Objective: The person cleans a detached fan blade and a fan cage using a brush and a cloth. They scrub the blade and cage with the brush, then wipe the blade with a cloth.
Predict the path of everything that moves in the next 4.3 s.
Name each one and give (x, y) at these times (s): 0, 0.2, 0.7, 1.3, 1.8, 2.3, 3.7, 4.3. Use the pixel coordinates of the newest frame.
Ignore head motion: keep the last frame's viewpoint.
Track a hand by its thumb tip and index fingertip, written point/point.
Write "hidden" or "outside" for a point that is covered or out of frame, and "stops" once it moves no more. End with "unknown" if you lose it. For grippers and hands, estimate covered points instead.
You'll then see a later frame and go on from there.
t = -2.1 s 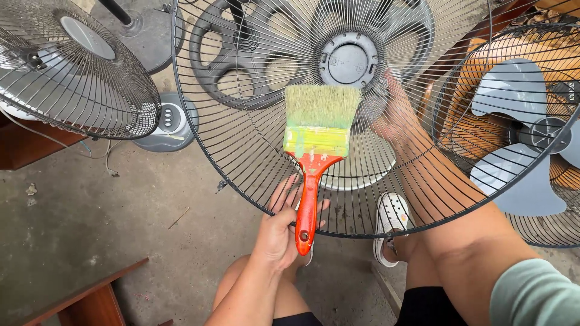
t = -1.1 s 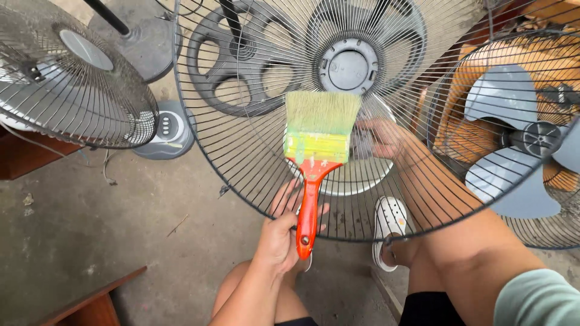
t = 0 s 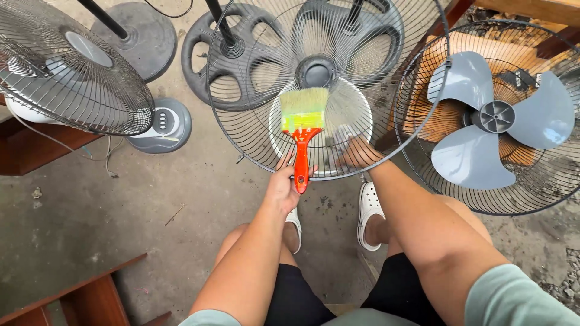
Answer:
black wire fan cage with gray center cap: (316, 74) (324, 65) (332, 57) (350, 43) (363, 20) (374, 17) stops
paintbrush with orange handle: (303, 132) (308, 129) (312, 125) (326, 114) (334, 103) (340, 103) (335, 105) (334, 105)
light gray cloth: (343, 141) (350, 128) (344, 141) (341, 143) (346, 141) (351, 143) (353, 134) (352, 135)
left hand: (297, 171)/(293, 150) (300, 168)/(295, 146) (304, 164)/(297, 143) (315, 154)/(314, 131) (320, 148)/(319, 122) (326, 148)/(325, 121) (317, 149)/(319, 118) (319, 148)/(321, 119)
right hand: (341, 110)/(327, 109) (340, 110)/(327, 110) (355, 99)/(342, 100) (344, 126)/(336, 126) (347, 134)/(339, 128) (351, 118)/(339, 116) (366, 113)/(352, 112) (369, 108)/(343, 105)

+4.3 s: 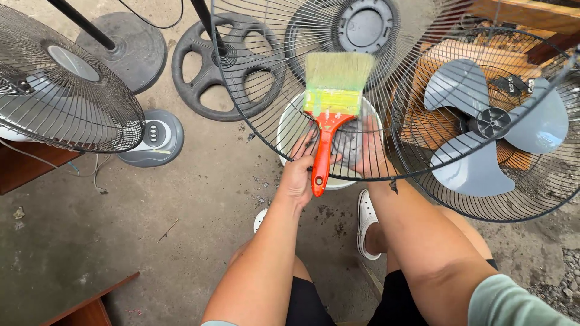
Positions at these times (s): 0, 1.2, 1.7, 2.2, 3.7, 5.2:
black wire fan cage with gray center cap: (364, 27) (348, 33) (339, 37) (290, 79) (300, 90) (300, 90)
paintbrush with orange handle: (330, 116) (320, 116) (316, 122) (288, 136) (303, 150) (303, 150)
light gray cloth: (349, 145) (344, 139) (359, 105) (447, 98) (386, 177) (414, 192)
left hand: (316, 161)/(317, 131) (306, 160)/(301, 132) (308, 166)/(302, 138) (291, 172)/(280, 155) (396, 177)/(380, 166) (447, 141)/(449, 145)
right hand: (365, 116)/(338, 114) (348, 112)/(336, 114) (347, 99)/(340, 102) (439, 97)/(459, 84) (389, 199)/(402, 166) (412, 158)/(388, 153)

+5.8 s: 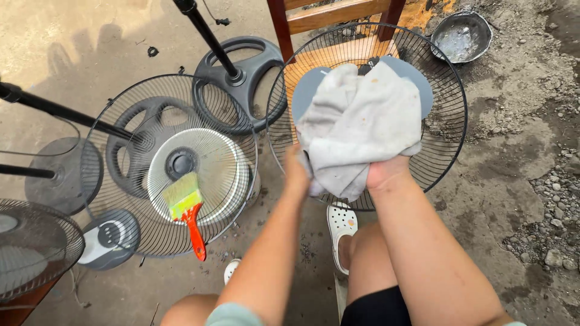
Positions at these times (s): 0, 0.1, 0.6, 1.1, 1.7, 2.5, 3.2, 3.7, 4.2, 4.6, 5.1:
light gray cloth: (361, 125) (376, 122) (368, 123) (240, 176) (218, 177) (221, 168) (284, 129) (262, 115) (274, 34) outside hidden
gray three-wing fan blade: (313, 91) (318, 89) (313, 90) (200, 146) (162, 173) (151, 175) (118, 170) (155, 166) (105, 5) hidden hidden
left hand: (316, 152)/(305, 145) (353, 149)/(343, 139) (337, 129)/(328, 115) (244, 187)/(240, 169) (196, 185)/(215, 164) (178, 176)/(192, 163) (143, 172)/(159, 157) (185, 173)/(189, 164) (161, 57)/(165, 73) unknown
right hand: (394, 100)/(364, 96) (386, 108)/(360, 104) (371, 110)/(355, 108) (212, 180)/(216, 161) (207, 180)/(197, 162) (220, 167)/(221, 144) (277, 120)/(286, 110) (264, 115)/(269, 101) (258, 60)/(269, 24) outside unknown

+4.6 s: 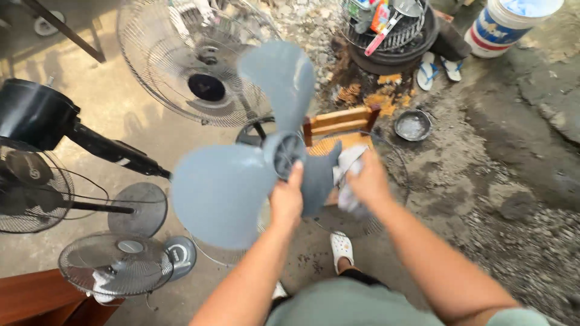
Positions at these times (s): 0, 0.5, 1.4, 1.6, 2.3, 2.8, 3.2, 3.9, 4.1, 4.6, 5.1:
light gray cloth: (350, 177) (367, 139) (331, 175) (347, 181) (369, 179) (373, 165) (440, 223) outside outside outside (556, 257)
gray three-wing fan blade: (288, 155) (299, 141) (297, 162) (317, 178) (333, 178) (345, 188) stops
left hand: (300, 166)/(288, 158) (311, 150)/(292, 147) (304, 168)/(303, 166) (324, 186)/(321, 184) (326, 186)/(330, 195) (375, 165)/(361, 159) (456, 225)/(445, 207) outside outside outside (557, 236)/(546, 234)
right hand: (349, 169)/(355, 154) (392, 113)/(372, 112) (346, 161)/(335, 156) (357, 173)/(351, 168) (384, 178)/(381, 173) (397, 175)/(387, 176) (449, 194)/(431, 186) outside outside outside (578, 280)/outside

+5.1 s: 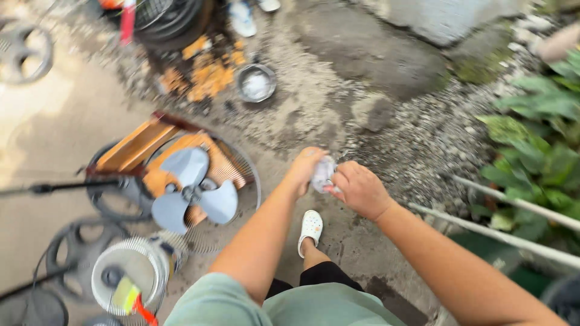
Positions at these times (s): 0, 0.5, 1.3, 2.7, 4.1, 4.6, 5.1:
light gray cloth: (324, 174) (235, 188) (196, 202) outside outside outside outside
gray three-wing fan blade: (191, 194) (191, 194) (204, 185) outside outside outside outside
left hand: (326, 151)/(325, 150) (241, 205)/(239, 195) (207, 188)/(219, 189) outside outside outside outside
right hand: (330, 191)/(337, 182) (231, 194)/(239, 185) (207, 192)/(211, 186) outside outside outside outside

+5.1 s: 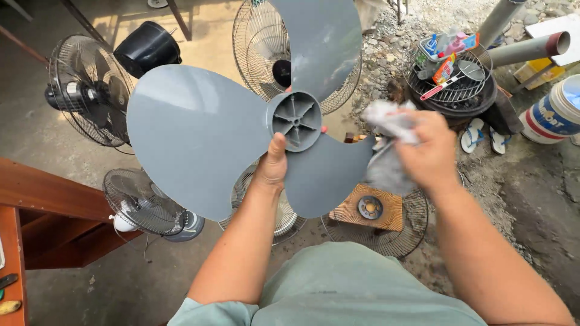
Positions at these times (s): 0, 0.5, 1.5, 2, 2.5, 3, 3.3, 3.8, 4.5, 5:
light gray cloth: (391, 145) (381, 151) (375, 156) (326, 148) (313, 139) (330, 156) (332, 163) (358, 164) (340, 144) (335, 145)
gray three-wing fan blade: (295, 121) (300, 128) (317, 130) (297, 122) (276, 104) (280, 108) (278, 111) (304, 127) (310, 121) (299, 126)
left hand: (278, 141)/(299, 104) (290, 143)/(295, 100) (322, 143)/(311, 104) (318, 142)/(323, 129) (291, 121)/(301, 106) (293, 128)/(296, 105) (290, 127)/(293, 108) (288, 152)/(299, 95) (326, 177)/(290, 92) (309, 168)/(288, 96)
right hand: (395, 135)/(390, 115) (404, 123)/(391, 113) (396, 98)/(393, 99) (329, 132)/(338, 85) (333, 178)/(341, 168) (385, 153)/(380, 152) (358, 175)/(351, 166) (362, 175)/(352, 139) (333, 170)/(334, 162) (340, 169)/(341, 165)

